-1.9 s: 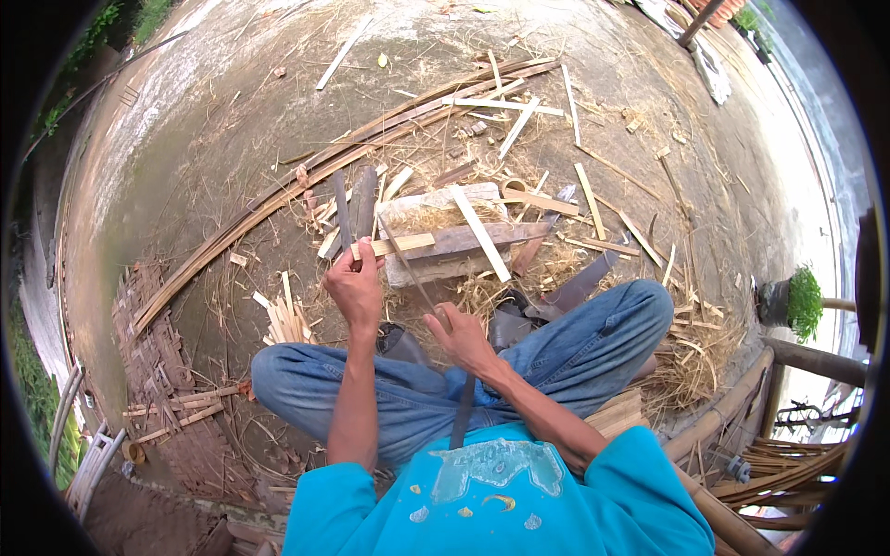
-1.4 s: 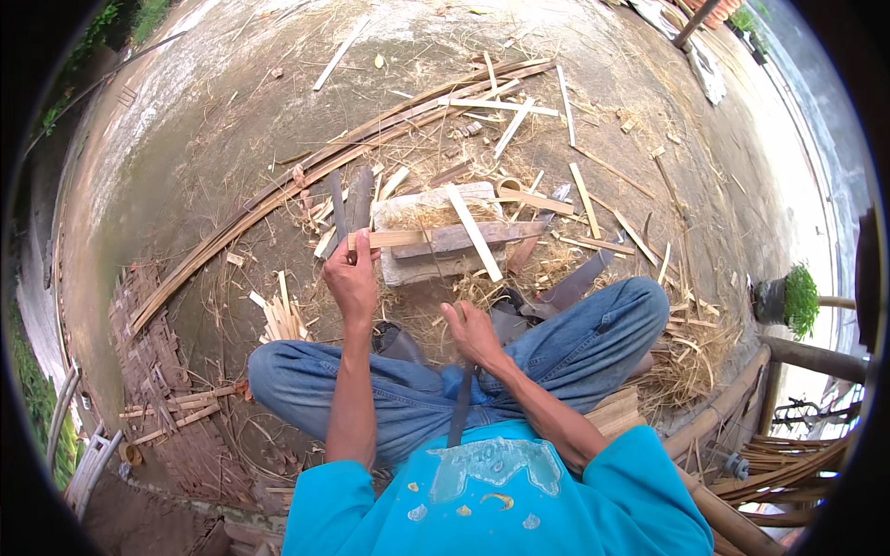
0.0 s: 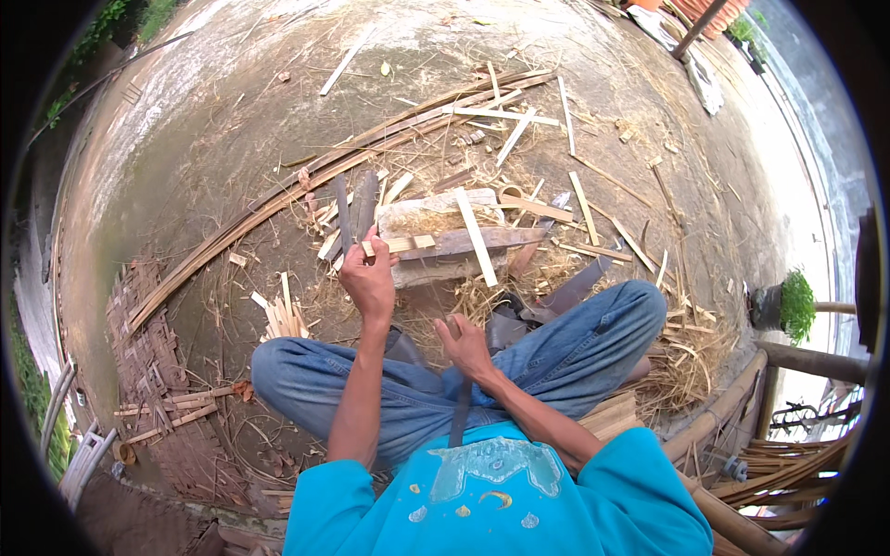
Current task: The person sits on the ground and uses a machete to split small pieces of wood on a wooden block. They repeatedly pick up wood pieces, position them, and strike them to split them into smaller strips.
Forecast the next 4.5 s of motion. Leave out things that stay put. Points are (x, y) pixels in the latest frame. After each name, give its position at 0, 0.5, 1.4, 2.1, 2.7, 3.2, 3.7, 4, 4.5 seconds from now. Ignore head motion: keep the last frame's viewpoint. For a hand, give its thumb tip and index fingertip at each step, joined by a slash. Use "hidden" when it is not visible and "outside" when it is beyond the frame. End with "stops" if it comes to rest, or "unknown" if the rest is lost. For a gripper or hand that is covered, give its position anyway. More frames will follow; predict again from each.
machete: (428, 282) (443, 281) (539, 221) (512, 209) (537, 220) (508, 225) (514, 231) (480, 231) (459, 242)
short pale bamboo strip: (398, 245) (392, 233) (462, 240) (449, 231) (458, 238) (400, 227) (405, 242) (406, 245) (377, 251)
left hand: (376, 236)/(384, 241) (411, 230)/(409, 219) (436, 266)/(444, 278) (430, 263)/(438, 268) (437, 270)/(437, 276) (404, 251)/(409, 241) (408, 250)/(408, 243) (414, 253)/(410, 246) (339, 240)/(333, 228)
right hand: (439, 319)/(454, 332) (443, 319)/(454, 332) (529, 247)/(534, 251) (527, 248)/(537, 254) (532, 258)/(539, 261) (500, 258)/(511, 255) (494, 258)/(504, 253) (457, 274)/(460, 273) (452, 286)/(459, 288)

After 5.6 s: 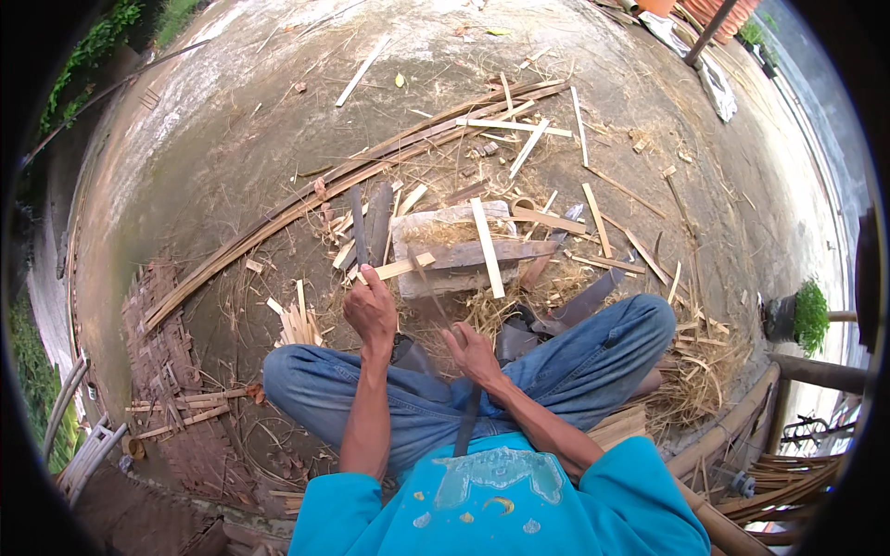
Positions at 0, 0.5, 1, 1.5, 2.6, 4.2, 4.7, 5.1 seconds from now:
machete: (432, 295) (447, 295) (438, 293) (447, 290) (441, 298) (438, 304) (453, 293) (463, 289)
short pale bamboo strip: (396, 268) (397, 265) (397, 263) (392, 264) (391, 268) (393, 272) (225, 289) (300, 350)
left hand: (364, 267)/(379, 292) (369, 261)/(378, 289) (374, 258)/(386, 284) (378, 252)/(378, 249) (373, 252)/(378, 266) (368, 267)/(380, 265) (198, 268)/(214, 242) (282, 338)/(276, 338)
right hand: (436, 340)/(446, 338) (452, 331)/(460, 335) (452, 323)/(461, 333) (461, 321)/(456, 336) (451, 333)/(460, 333) (451, 336)/(462, 348) (468, 327)/(478, 340) (474, 322)/(488, 336)

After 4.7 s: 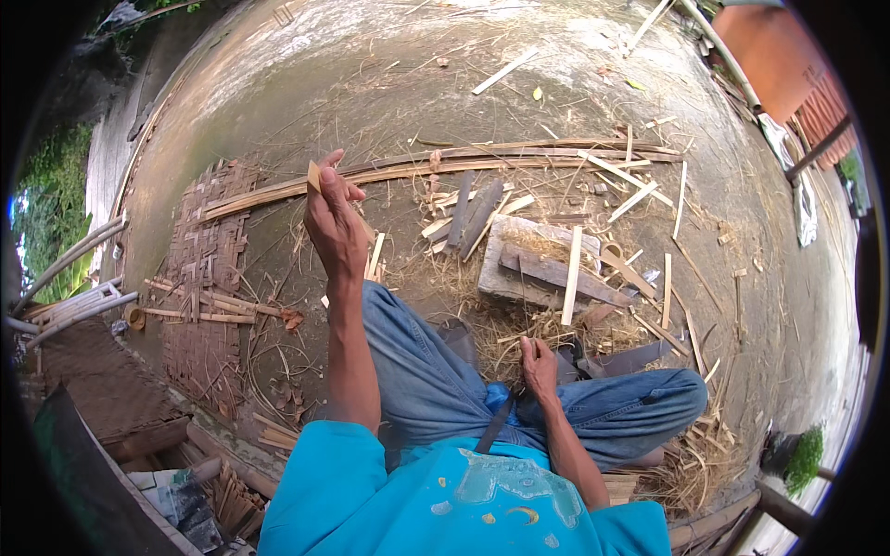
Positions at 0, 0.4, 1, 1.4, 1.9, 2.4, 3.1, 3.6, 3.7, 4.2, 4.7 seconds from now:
machete: (523, 303) (534, 303) (606, 276) (593, 284) (568, 286) (573, 277) (593, 293) (584, 290) (569, 285) (551, 297) (507, 286)
short pale bamboo strip: (342, 203) (355, 299) hidden hidden hidden hidden hidden hidden hidden hidden hidden
short pale bamboo strip: (572, 275) (572, 275) (572, 275) (574, 274) (524, 276) (526, 263) (541, 283) (528, 280) (516, 283) (500, 239) (500, 249)
left hand: (324, 172)/(344, 158) (343, 280)/(335, 278) (318, 226)/(315, 219) (539, 240)/(534, 232) (520, 248)/(513, 238) (531, 267)/(531, 250) (494, 218)/(502, 238) (523, 248)/(527, 256) (507, 236)/(512, 239) (481, 221)/(479, 214) (476, 231)/(475, 220)
right hand: (525, 338)/(528, 355) (532, 336)/(538, 355) (577, 315)/(595, 316) (562, 314)/(576, 318) (533, 334)/(545, 332) (538, 319)/(550, 318) (549, 328)/(557, 330) (537, 325)/(546, 328) (532, 330)/(542, 332) (533, 337)/(539, 344) (500, 317)/(505, 330)

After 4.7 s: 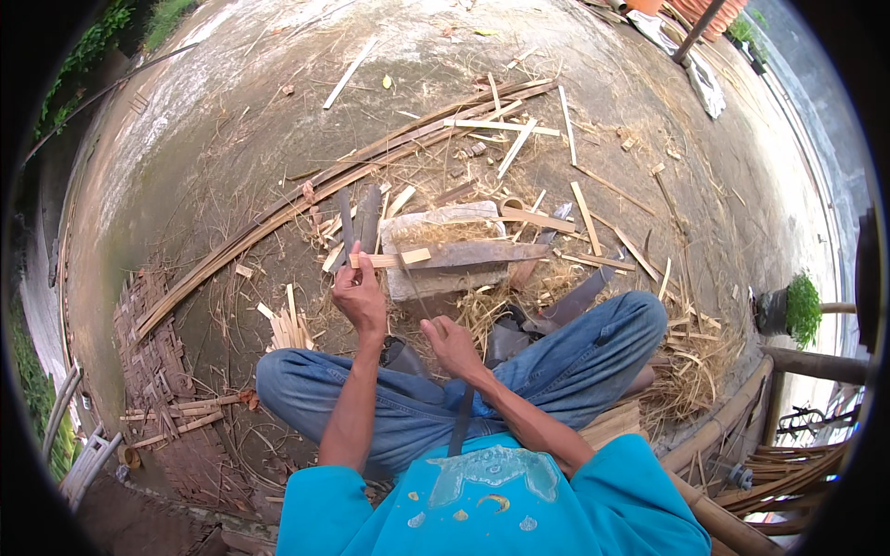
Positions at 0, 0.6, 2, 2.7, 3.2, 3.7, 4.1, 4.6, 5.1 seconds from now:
machete: (416, 289) (440, 292) (506, 267) (503, 271) (532, 263) (550, 253) (565, 209) (609, 171) (420, 216)
short pale bamboo strip: (391, 259) (389, 257) (448, 269) (445, 267) (213, 292) (317, 332) stops
short tan bamboo strip: (538, 220) (538, 220) (538, 220) (538, 220) (538, 220) (531, 220) (529, 228) (568, 200) (432, 284)
left hand: (360, 253)/(355, 241) (362, 252)/(359, 241) (391, 249)/(402, 258) (440, 274)/(443, 283) (205, 289)/(214, 283) (237, 337)/(238, 333) (323, 256)/(319, 248) (374, 272)/(371, 260) (403, 248)/(411, 241)
right hand: (421, 323)/(433, 330) (442, 328)/(451, 342) (476, 302)/(496, 299) (468, 304)/(485, 309) (505, 291)/(510, 298) (549, 227)/(559, 230) (542, 221)/(556, 228) (576, 192)/(588, 193) (428, 278)/(439, 269)

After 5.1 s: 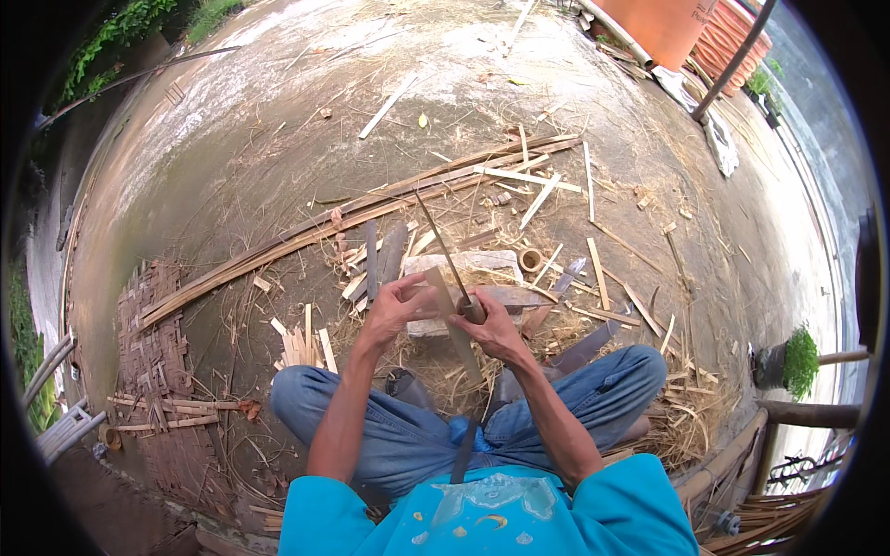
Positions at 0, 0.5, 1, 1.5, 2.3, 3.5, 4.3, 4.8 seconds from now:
machete: (448, 259) (482, 302) (421, 334) (454, 330) (426, 332) (470, 331) (443, 331) (450, 327)
short tan bamboo strip: (453, 324) (417, 291) (421, 300) (414, 300) stops
left hand: (431, 287)/(438, 281) (392, 280)/(389, 289) (397, 298)/(399, 315) (384, 294)/(392, 314) (390, 296)/(396, 301) (394, 283)/(399, 298) (392, 287)/(400, 307) (385, 284)/(396, 303)
right hand: (450, 317)/(460, 310) (473, 344)/(481, 354) (434, 364)/(439, 369) (459, 361)/(467, 373) (442, 368)/(450, 377) (477, 361)/(469, 374) (451, 358)/(455, 367) (456, 362)/(460, 368)

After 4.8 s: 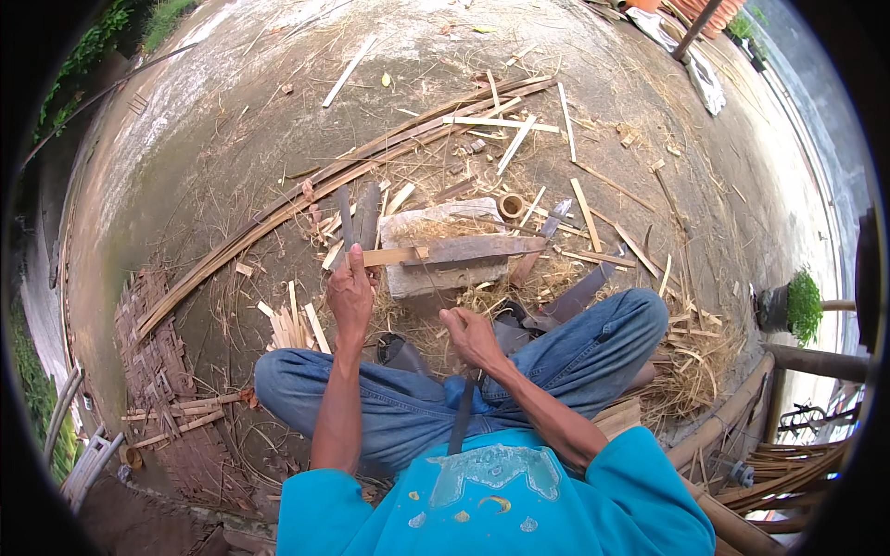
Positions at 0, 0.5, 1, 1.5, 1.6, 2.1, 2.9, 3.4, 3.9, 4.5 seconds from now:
machete: (432, 285) (413, 295) (443, 289) (452, 242) (455, 242) (444, 259) (534, 217) (448, 280) (437, 279) (434, 287)
short tan bamboo strip: (391, 256) (389, 259) (387, 258) (406, 274) (404, 264) (422, 237) (448, 268) (393, 276) (386, 258) (384, 262)
left hand: (356, 248)/(372, 266) (355, 252)/(375, 278) (358, 249)/(375, 275) (371, 245)/(389, 266) (397, 253)/(405, 271) (417, 266)/(432, 280) (434, 298)/(434, 300) (380, 286)/(361, 259) (359, 258)/(362, 270) (355, 262)/(366, 280)
right hand: (442, 320)/(449, 326) (433, 337)/(437, 336) (448, 332)/(458, 342) (443, 298)/(463, 290) (440, 295)/(458, 290) (471, 292)/(480, 282) (529, 262)/(537, 268) (461, 318)/(477, 318) (442, 321)/(455, 328) (440, 319)/(453, 332)

